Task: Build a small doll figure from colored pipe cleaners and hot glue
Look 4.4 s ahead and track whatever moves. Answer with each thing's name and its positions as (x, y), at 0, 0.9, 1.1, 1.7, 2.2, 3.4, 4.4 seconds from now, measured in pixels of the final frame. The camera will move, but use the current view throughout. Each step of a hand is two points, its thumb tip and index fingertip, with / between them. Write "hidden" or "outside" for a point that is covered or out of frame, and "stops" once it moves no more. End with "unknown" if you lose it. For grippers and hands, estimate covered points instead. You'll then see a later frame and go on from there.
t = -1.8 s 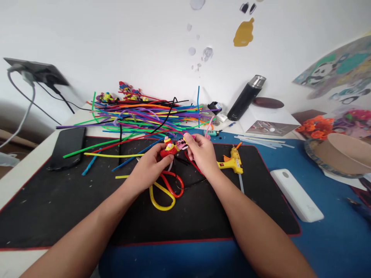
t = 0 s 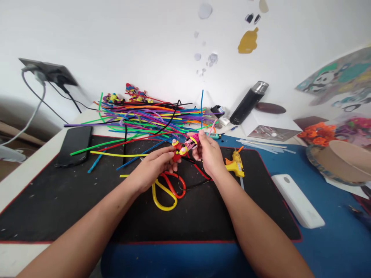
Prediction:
pipe cleaner doll with pink hat: (185, 148) (188, 154) (188, 155) (184, 155) stops
left hand: (177, 152)/(179, 152) (187, 164)/(188, 164) (188, 164)/(187, 165) (185, 167)/(183, 166) (185, 167)/(182, 168) (188, 170)/(183, 171) (187, 169)/(184, 174)
right hand: (202, 127)/(187, 136) (197, 130)/(182, 141) (197, 130)/(182, 141) (193, 133)/(181, 141) stops

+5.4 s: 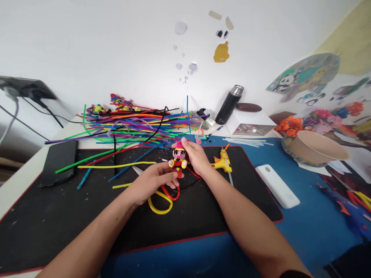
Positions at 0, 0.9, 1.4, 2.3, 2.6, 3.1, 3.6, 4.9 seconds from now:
pipe cleaner doll with pink hat: (179, 159) (179, 160) (178, 160) (175, 159) (169, 153) (157, 148) (158, 147) (162, 150)
left hand: (184, 175)/(181, 176) (183, 175)/(180, 176) (183, 173)/(180, 175) (179, 166)/(177, 171) (172, 160)/(172, 164) (158, 152)/(162, 153) (156, 153)/(159, 153) (160, 160)/(161, 164)
right hand: (182, 136)/(172, 147) (181, 136)/(171, 149) (181, 136)/(171, 149) (181, 137)/(172, 148) (186, 134)/(177, 145) (167, 152)/(166, 149) (164, 158)/(163, 155) (164, 160)/(165, 165)

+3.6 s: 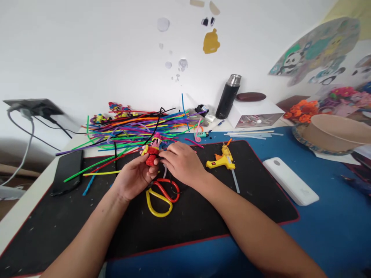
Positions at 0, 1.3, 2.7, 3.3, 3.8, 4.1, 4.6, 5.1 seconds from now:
pipe cleaner doll with pink hat: (153, 150) (156, 152) (157, 152) (157, 157) (159, 152) (160, 151) (158, 151) (155, 155)
left hand: (152, 155)/(154, 156) (153, 163)/(157, 166) (155, 158)/(159, 163) (153, 154)/(156, 156) (160, 162)/(156, 152) (159, 165)/(158, 149) (154, 164)/(157, 150) (158, 156)/(158, 153)
right hand: (161, 160)/(160, 157) (159, 162)/(160, 168) (158, 159)/(163, 163) (159, 163)/(164, 167) (157, 162)/(164, 165) (159, 163)/(161, 163) (163, 160)/(162, 162) (162, 165)/(158, 166)

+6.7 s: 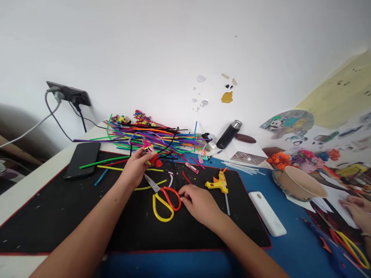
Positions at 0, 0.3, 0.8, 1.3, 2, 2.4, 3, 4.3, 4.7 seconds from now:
pipe cleaner doll with pink hat: (151, 154) (152, 156) (149, 154) (150, 154) (146, 152) (149, 152) (157, 158) (161, 164) (161, 165)
red and yellow handled scissors: (162, 197) (162, 197) (161, 195) (165, 198) (187, 200) (185, 199) (179, 192) (177, 191) (176, 191)
left hand: (157, 151)/(152, 149) (157, 151)/(153, 149) (155, 151)/(151, 149) (155, 151)/(150, 149) (152, 148)/(145, 147) (155, 149)/(149, 146) (164, 154)/(159, 154) (168, 159)/(165, 160) (169, 160)/(164, 160)
right hand: (184, 197)/(179, 195) (182, 196)/(182, 194) (164, 205)/(161, 197) (154, 205)/(163, 198) (197, 196)/(179, 191) (196, 196)/(173, 195) (172, 192)/(171, 185) (169, 190)/(168, 184) (166, 191)/(166, 186)

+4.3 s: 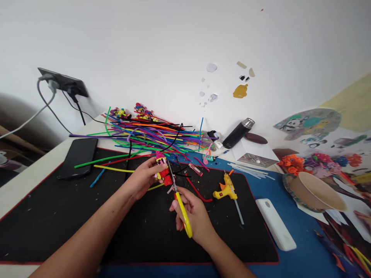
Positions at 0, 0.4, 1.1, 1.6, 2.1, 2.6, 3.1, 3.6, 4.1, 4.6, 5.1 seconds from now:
pipe cleaner doll with pink hat: (162, 168) (162, 168) (160, 165) (154, 162) (159, 165) (165, 170) (167, 174) (168, 177) (165, 169) (166, 161) (173, 166)
red and yellow handled scissors: (179, 199) (178, 199) (178, 197) (166, 195) (164, 206) stops
left hand: (170, 164)/(167, 162) (171, 164)/(166, 163) (166, 159)/(163, 158) (156, 156)/(159, 151) (164, 162)/(164, 155) (169, 169)/(170, 163) (172, 173)/(172, 167) (174, 176)/(174, 170) (170, 165)/(168, 162) (164, 159)/(164, 157) (169, 168)/(172, 162)
right hand: (170, 199)/(169, 188) (167, 200)/(167, 191) (169, 198)/(168, 192) (166, 205)/(162, 188) (174, 182)/(172, 188) (174, 175)/(177, 188) (174, 179)/(180, 191) (174, 182)/(179, 193) (178, 176)/(175, 179) (173, 171)/(172, 176) (179, 175)/(179, 185)

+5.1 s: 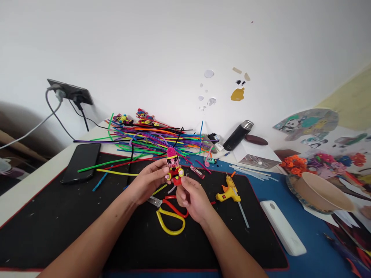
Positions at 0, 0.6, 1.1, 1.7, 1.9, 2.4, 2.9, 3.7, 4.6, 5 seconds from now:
left hand: (171, 169)/(174, 164) (181, 179)/(181, 166) (181, 179)/(182, 167) (181, 179)/(180, 168) (180, 178)/(180, 167) (179, 177)/(178, 167) (177, 176)/(179, 166) (175, 169)/(176, 165) (178, 170)/(178, 165) (178, 173)/(178, 168)
right hand: (181, 176)/(181, 187) (184, 176)/(184, 186) (185, 175)/(185, 188) (183, 176)/(186, 192) (184, 176)/(186, 190) (185, 175)/(185, 190) (183, 175)/(185, 189) (182, 176)/(182, 188) stops

